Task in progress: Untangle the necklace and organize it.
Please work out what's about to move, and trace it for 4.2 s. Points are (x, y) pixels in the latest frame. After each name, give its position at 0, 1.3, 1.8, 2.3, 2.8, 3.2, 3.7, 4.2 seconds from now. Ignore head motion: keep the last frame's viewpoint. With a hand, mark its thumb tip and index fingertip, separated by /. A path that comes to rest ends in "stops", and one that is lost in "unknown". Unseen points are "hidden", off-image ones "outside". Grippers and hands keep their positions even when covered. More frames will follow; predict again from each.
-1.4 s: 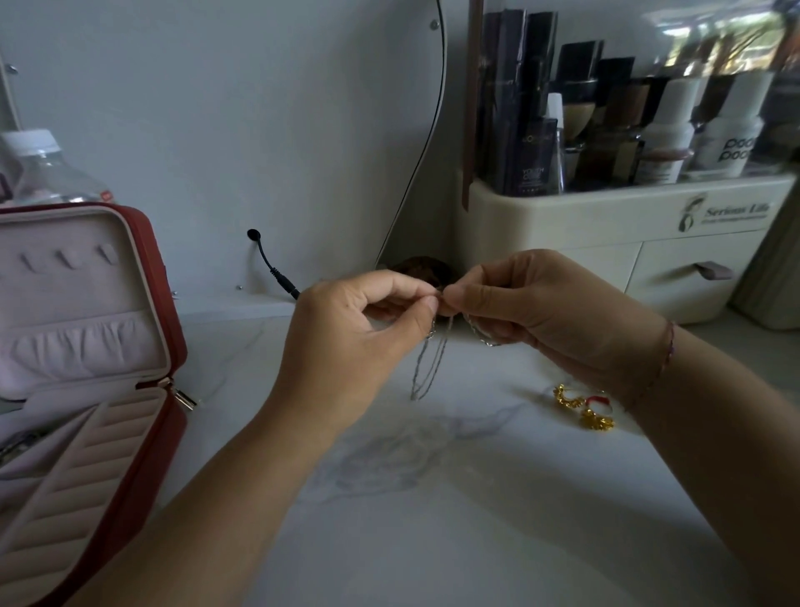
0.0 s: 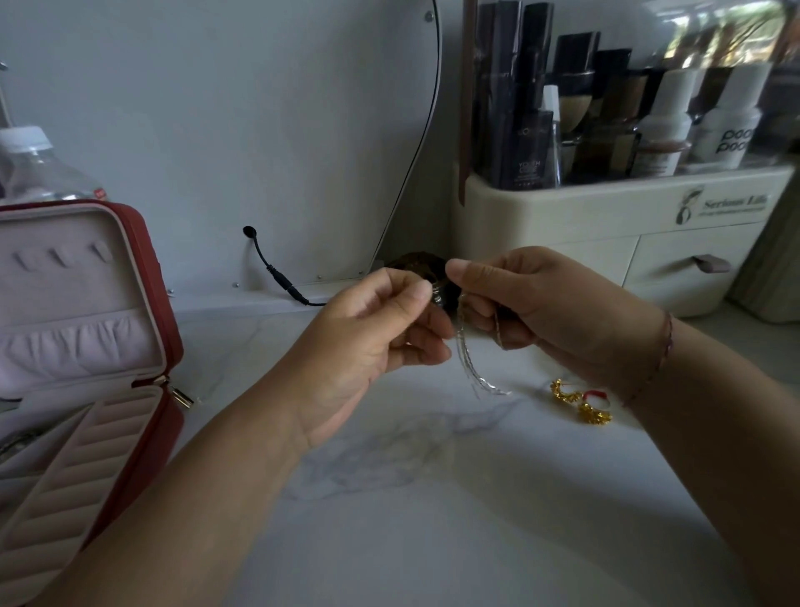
tangled thin chain necklace with gold pendant: (460, 328) (450, 343) (437, 333) (440, 319) (434, 338) (426, 354) (441, 346) (434, 349)
left hand: (432, 285)/(434, 303) (433, 312)/(429, 316) (411, 297)/(438, 292) (417, 305)/(425, 301) (402, 290)/(420, 298) (411, 300)/(432, 299) (419, 293)/(427, 317) (413, 278)/(415, 308)
right hand: (444, 265)/(484, 315) (442, 269)/(458, 310) (433, 288)/(439, 309) (464, 254)/(465, 274) (478, 261)/(485, 274) (452, 281)/(435, 306) (447, 290)/(444, 305) (442, 300)/(447, 309)

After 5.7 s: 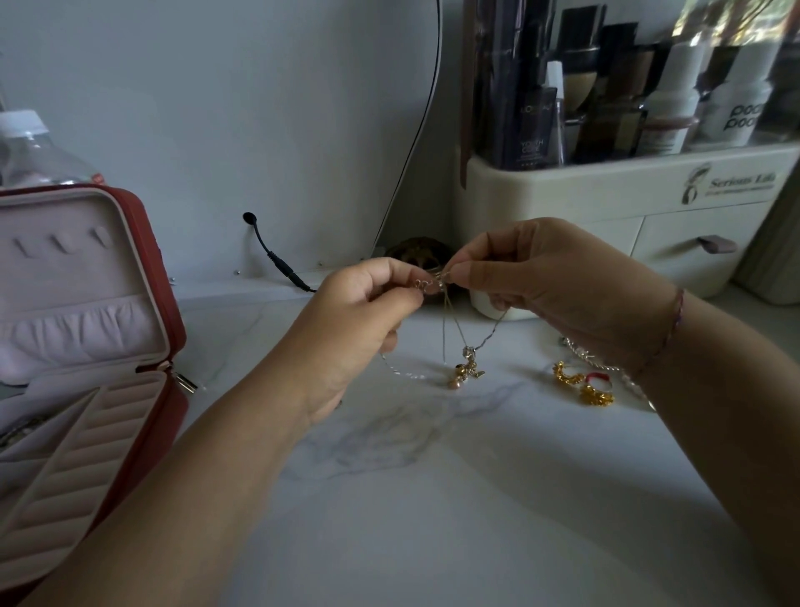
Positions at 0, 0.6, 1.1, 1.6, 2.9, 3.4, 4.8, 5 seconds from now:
tangled thin chain necklace with gold pendant: (452, 333) (448, 331) (450, 332) (451, 331) (430, 301) (448, 298) (447, 429) (461, 430)
left hand: (414, 294)/(436, 290) (433, 272)/(435, 260) (442, 272)/(443, 264) (434, 281)/(438, 284) (376, 262)/(374, 270) (395, 301)/(371, 311) (493, 380)/(479, 359) (489, 400)/(482, 396)
right hand: (447, 269)/(442, 279) (453, 273)/(441, 288) (448, 281)/(438, 298) (454, 278)/(447, 298) (473, 248)/(496, 254) (494, 200)/(460, 192) (470, 289)/(458, 321) (466, 289)/(455, 324)

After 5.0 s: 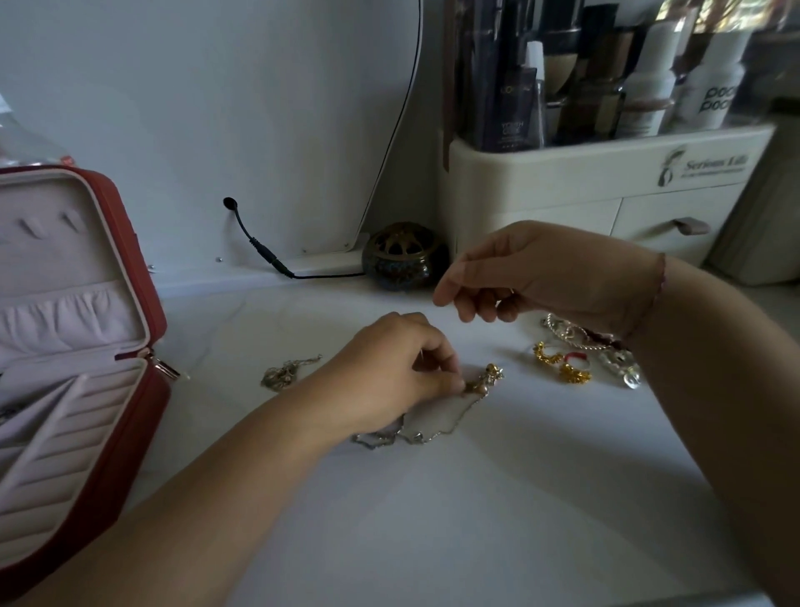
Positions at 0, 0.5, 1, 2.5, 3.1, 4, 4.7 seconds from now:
tangled thin chain necklace with gold pendant: (444, 411) (406, 372) (403, 349) (418, 293) (421, 276) (435, 303) (422, 306)
left hand: (471, 381)/(464, 377) (410, 270)/(420, 289) (388, 234)/(398, 244) (339, 236)/(349, 237) (354, 249)/(366, 260) (426, 262)/(442, 263) (404, 251)/(423, 251)
right hand: (448, 272)/(437, 307) (447, 326)/(412, 332) (403, 337)/(377, 328) (447, 245)/(432, 252) (463, 203)/(455, 229) (439, 241)/(413, 231) (437, 247)/(421, 242)

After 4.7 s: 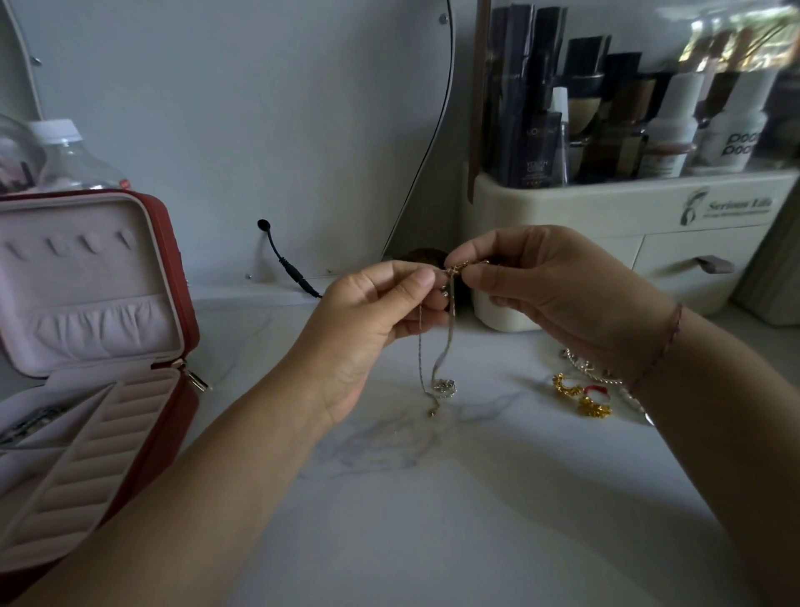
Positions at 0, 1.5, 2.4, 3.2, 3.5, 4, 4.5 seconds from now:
tangled thin chain necklace with gold pendant: (445, 332) (439, 340) (437, 340) (437, 340) (441, 353) (444, 351) (445, 343)
left hand: (431, 279)/(448, 280) (447, 303)/(454, 298) (440, 295)/(405, 307) (427, 302)/(413, 311) (426, 319)/(424, 339) (426, 321)/(435, 330) (426, 308)/(436, 305)
right hand: (461, 276)/(446, 270) (450, 290)/(441, 278) (444, 288)/(431, 275) (435, 288)/(435, 283) (432, 295)/(434, 293) (438, 294)/(438, 289) (450, 278)/(451, 272)

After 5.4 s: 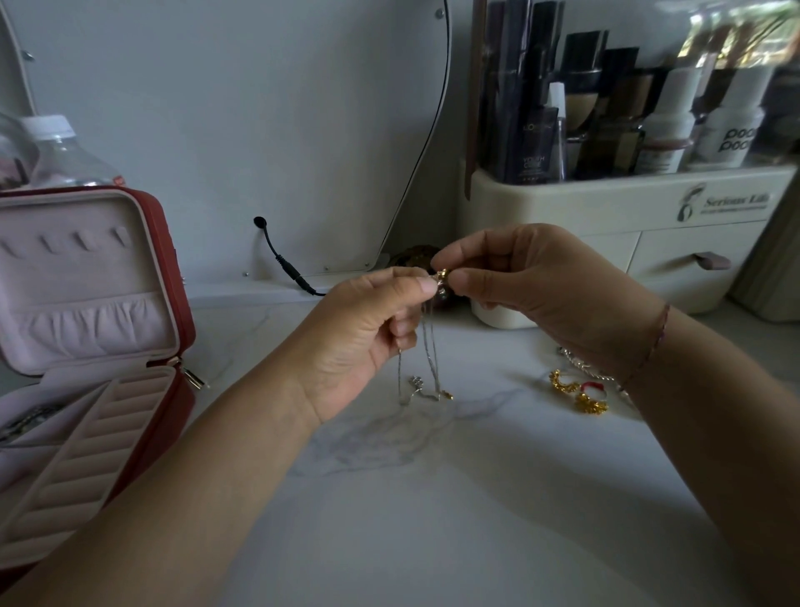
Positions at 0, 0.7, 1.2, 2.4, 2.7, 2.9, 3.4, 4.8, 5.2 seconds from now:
tangled thin chain necklace with gold pendant: (431, 338) (428, 334) (435, 333) (432, 289) (447, 263) (448, 279) (433, 311) (424, 343) (433, 343)
left hand: (447, 299)/(432, 299) (426, 299)/(427, 303) (432, 295)/(437, 300) (382, 299)/(388, 291) (386, 295)/(393, 299) (381, 279)/(386, 301) (381, 300)/(394, 291) (450, 289)/(450, 305) (440, 303)/(442, 316)
right hand: (449, 281)/(433, 270) (448, 265)/(437, 269) (455, 265)/(440, 271) (488, 213)/(493, 230) (540, 166)/(539, 176) (513, 197)/(513, 204) (483, 231)/(480, 237) (448, 301)/(427, 283) (451, 288)/(441, 286)

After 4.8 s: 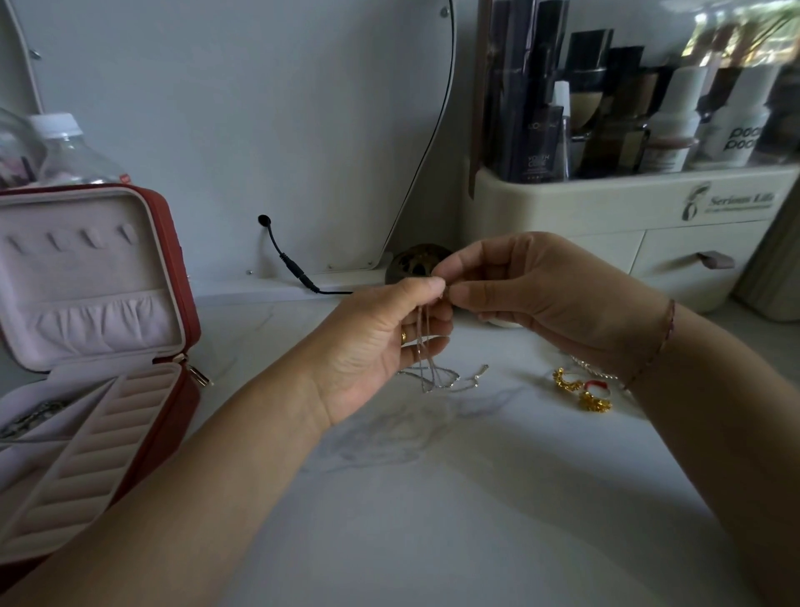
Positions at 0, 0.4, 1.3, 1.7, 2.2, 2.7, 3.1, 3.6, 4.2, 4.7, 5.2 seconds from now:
tangled thin chain necklace with gold pendant: (429, 340) (437, 341) (452, 337) (447, 337) (439, 337) (444, 337) (443, 336) (432, 340) (443, 338) stops
left hand: (454, 287)/(455, 303) (444, 301)/(447, 314) (441, 290)/(455, 297) (449, 301)/(456, 299) (425, 281)/(442, 286) (429, 287)/(431, 291) (445, 299)/(453, 294) (440, 290)/(429, 303) (449, 294)/(455, 305) (448, 287)/(458, 315) (438, 294)/(446, 288)
right hand: (452, 299)/(431, 281) (455, 286)/(445, 284) (455, 275)/(444, 272) (449, 279)/(438, 278) (447, 287)/(441, 284) (452, 287)/(443, 288) (446, 291)/(442, 287) (437, 305)/(434, 295) (457, 294)/(446, 297) (452, 287)/(437, 295) (468, 285)/(444, 281)

